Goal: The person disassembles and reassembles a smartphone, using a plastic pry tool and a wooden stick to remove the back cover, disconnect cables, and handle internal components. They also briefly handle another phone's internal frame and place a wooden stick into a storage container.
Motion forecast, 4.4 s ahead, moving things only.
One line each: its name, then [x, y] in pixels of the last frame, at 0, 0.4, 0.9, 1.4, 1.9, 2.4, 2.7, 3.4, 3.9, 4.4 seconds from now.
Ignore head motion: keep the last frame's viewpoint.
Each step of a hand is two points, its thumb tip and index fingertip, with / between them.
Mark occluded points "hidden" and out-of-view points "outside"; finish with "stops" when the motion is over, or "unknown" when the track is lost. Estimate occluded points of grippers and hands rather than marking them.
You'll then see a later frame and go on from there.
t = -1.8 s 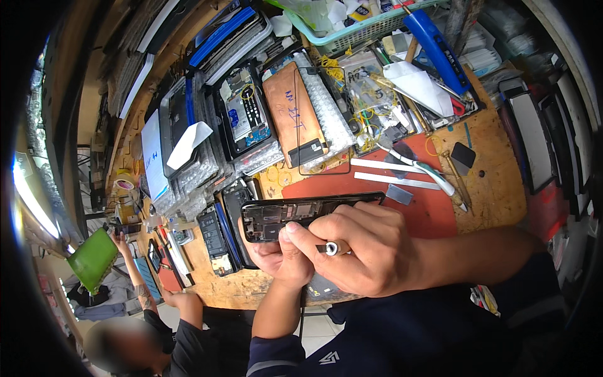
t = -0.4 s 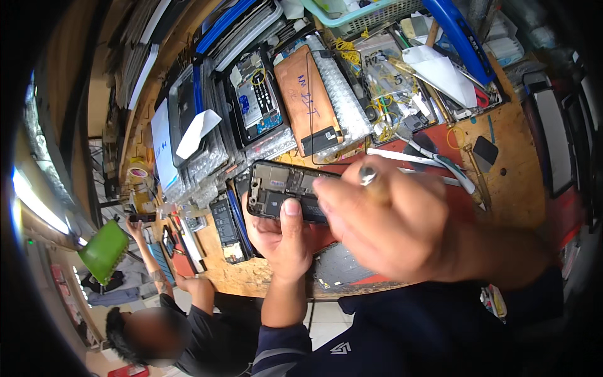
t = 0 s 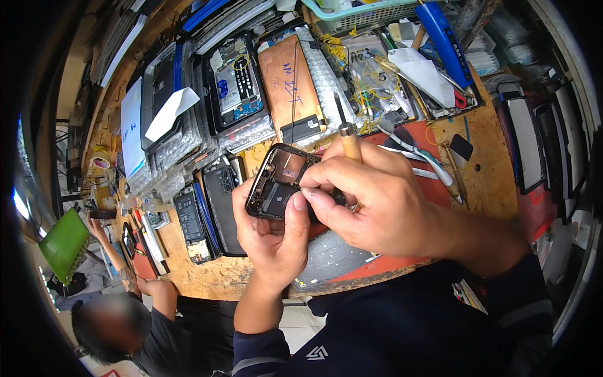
opened black smartphone: [294, 187] [298, 185] [296, 183] [296, 182] [290, 181] [290, 181] [288, 180] [301, 199] [313, 205] [312, 204]
wooden-handled blade tool: [351, 148] [348, 147] [346, 143] [343, 140] [332, 143] [334, 143] [334, 141] [339, 121] [342, 114] [343, 114]
left hand: [299, 201]/[264, 174] [304, 197]/[269, 173] [303, 194]/[270, 171] [301, 194]/[274, 169] [291, 194]/[268, 167] [296, 194]/[270, 168] [295, 192]/[269, 166] [288, 186]/[274, 155] [297, 184]/[281, 174] [290, 180]/[280, 165]
right hand: [316, 194]/[313, 182] [313, 193]/[318, 181] [313, 189]/[317, 176] [313, 191]/[319, 177] [303, 192]/[313, 177] [306, 191]/[314, 178] [307, 188]/[315, 177] [317, 177]/[324, 171] [323, 174]/[327, 168] [323, 172]/[325, 170]

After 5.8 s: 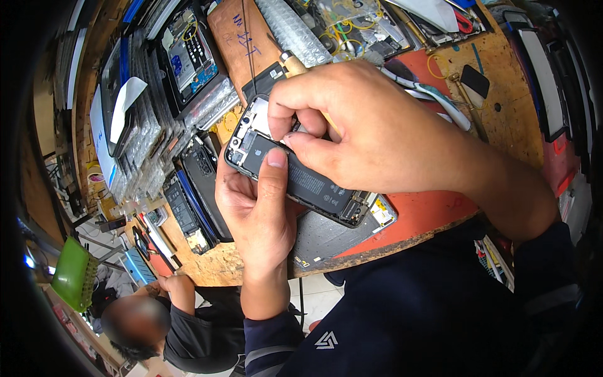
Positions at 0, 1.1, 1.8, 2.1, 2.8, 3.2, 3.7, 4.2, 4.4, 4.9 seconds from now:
opened black smartphone: [295, 170] [294, 169] [285, 163] [279, 156] [221, 176] [186, 251] [174, 251] [178, 252] [179, 250] [170, 258]
wooden-handled blade tool: [303, 77] [300, 73] [306, 82] [323, 89] hidden hidden hidden hidden hidden [290, 112]
left hand: [268, 151]/[254, 123] [268, 155]/[256, 125] [270, 157]/[245, 131] [266, 158]/[238, 130] [196, 154]/[191, 134] [174, 260]/[175, 256] [167, 264]/[167, 258] [171, 267]/[170, 262] [172, 263]/[170, 259] [165, 270]/[164, 265]
right hand: [301, 139]/[303, 136] [298, 142]/[292, 134] [290, 144]/[286, 135] [285, 128]/[280, 115] [304, 148]/[298, 133] [311, 129]/[306, 130] [319, 99]/[314, 96] [322, 98]/[317, 94] [320, 105]/[313, 103] [315, 119]/[262, 103]

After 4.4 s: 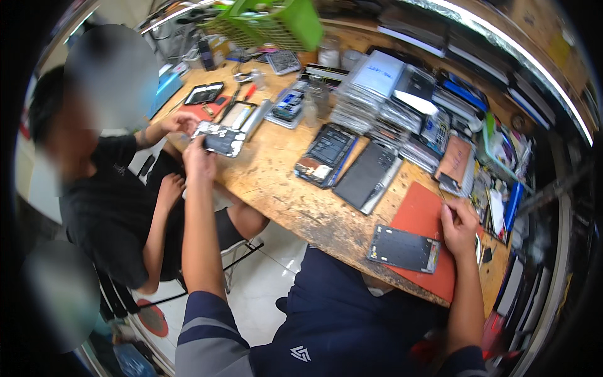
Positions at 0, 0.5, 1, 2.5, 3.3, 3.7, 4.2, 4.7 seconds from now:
opened black smartphone: [220, 139] [195, 130] [184, 123] hidden hidden hidden hidden hidden
wooden-handled blade tool: hidden [442, 197] [433, 209] [445, 218] stops
left hand: [201, 134]/[203, 131] [181, 125]/[185, 123] [190, 138]/[193, 133] [390, 272]/[400, 237] [396, 350]/[392, 342] [411, 359]/[411, 356] outside outside
right hand: [445, 207]/[445, 204] [439, 209]/[440, 183] [435, 217]/[434, 203] [435, 293]/[445, 272] outside/[436, 375] unknown

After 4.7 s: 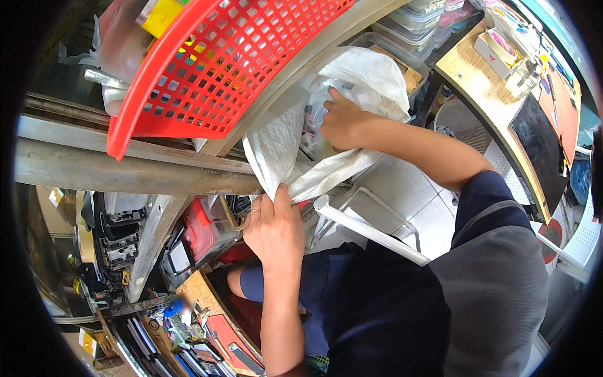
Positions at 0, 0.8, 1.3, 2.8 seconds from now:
white woven sack: [325, 121] [337, 123] [328, 125] hidden
left hand: [287, 202]/[282, 186] [307, 199]/[294, 177] [308, 183]/[295, 166] [292, 294]/[291, 290]
right hand: [336, 138]/[341, 135] [314, 117]/[308, 117] [321, 155]/[311, 152] [263, 146]/[266, 128]

